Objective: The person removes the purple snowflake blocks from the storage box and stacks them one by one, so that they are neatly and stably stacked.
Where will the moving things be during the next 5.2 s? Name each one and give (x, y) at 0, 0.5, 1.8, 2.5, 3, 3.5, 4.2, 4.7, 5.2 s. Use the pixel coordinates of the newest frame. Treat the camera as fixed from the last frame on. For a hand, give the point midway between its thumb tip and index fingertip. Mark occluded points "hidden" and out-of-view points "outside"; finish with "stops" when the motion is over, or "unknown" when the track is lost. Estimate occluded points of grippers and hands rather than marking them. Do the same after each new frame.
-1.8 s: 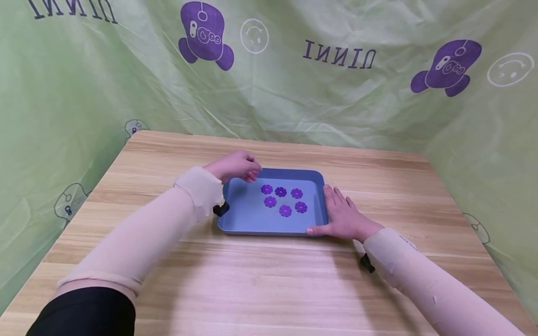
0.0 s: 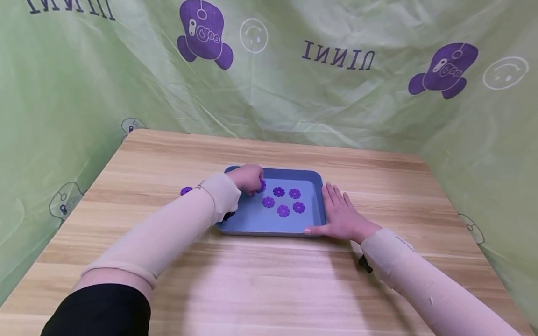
purple snowflake block: (261, 186) (254, 175) (211, 163) (186, 175) (181, 187) (183, 189) stops
left hand: (259, 186) (252, 177) (204, 163) (178, 174) (174, 187) (176, 188) stops

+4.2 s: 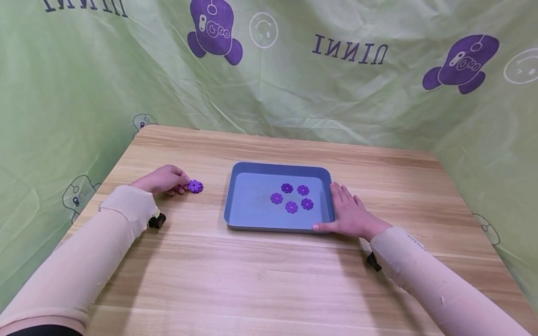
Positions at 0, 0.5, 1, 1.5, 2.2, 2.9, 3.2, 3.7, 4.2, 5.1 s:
left hand: (188, 184) (188, 185) (189, 184) (193, 186) (201, 189) (196, 190) stops

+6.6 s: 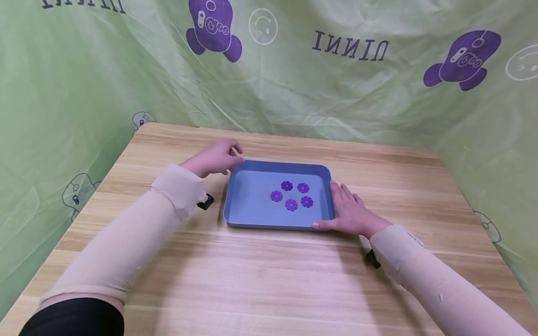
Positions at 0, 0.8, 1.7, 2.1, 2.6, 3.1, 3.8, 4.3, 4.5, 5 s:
purple snowflake block: (276, 196) (276, 196) (278, 194) (272, 186) (255, 171) (232, 168) (201, 170) (190, 174) (190, 177) (191, 180)
left hand: (241, 159) (276, 186) (277, 193) (270, 182) (251, 168) (228, 165) (196, 167) (185, 171) (184, 174) (186, 177)

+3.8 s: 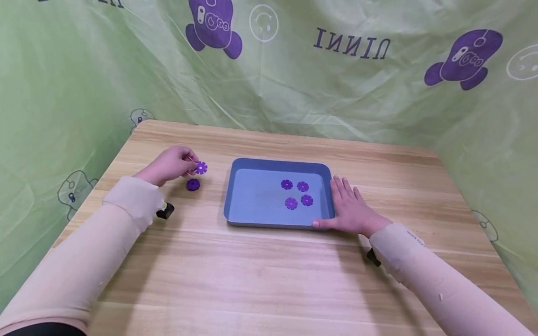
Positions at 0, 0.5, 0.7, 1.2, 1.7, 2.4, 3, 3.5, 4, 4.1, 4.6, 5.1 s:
purple snowflake block: (201, 168) (190, 172) (189, 175) (190, 178) (192, 181) stops
left hand: (195, 165) (184, 170) (183, 172) (185, 176) (186, 177) (185, 176) (190, 168) (207, 158) (233, 149) (241, 149) (272, 159) (287, 175)

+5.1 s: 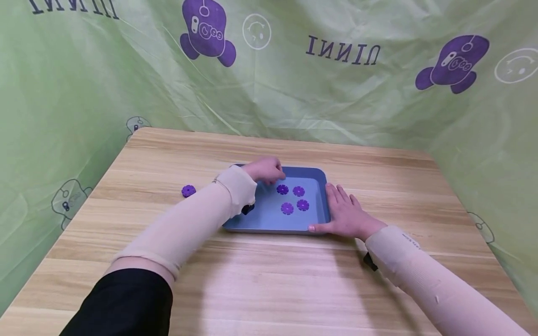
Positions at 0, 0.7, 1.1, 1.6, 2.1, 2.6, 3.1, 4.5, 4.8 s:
dark purple snowflake block: (282, 189) (286, 189) (284, 189) (274, 186) (258, 179) (239, 171) (216, 165) (186, 186) (186, 187)
left hand: (282, 179) (284, 190) (284, 190) (273, 185) (255, 176) (236, 167) (211, 162) (181, 183) (181, 185)

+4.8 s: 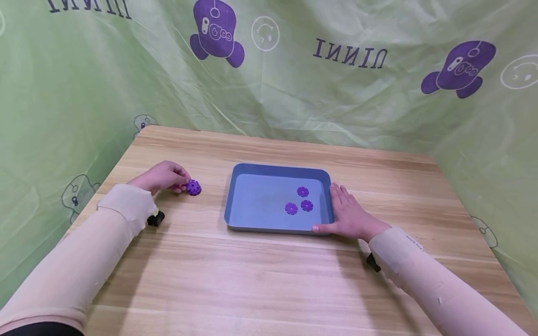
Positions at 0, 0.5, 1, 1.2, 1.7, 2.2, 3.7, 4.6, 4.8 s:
left hand: (187, 183) (186, 183) (184, 184) (184, 184) (184, 184) (185, 184) (201, 162) (263, 172) (272, 179)

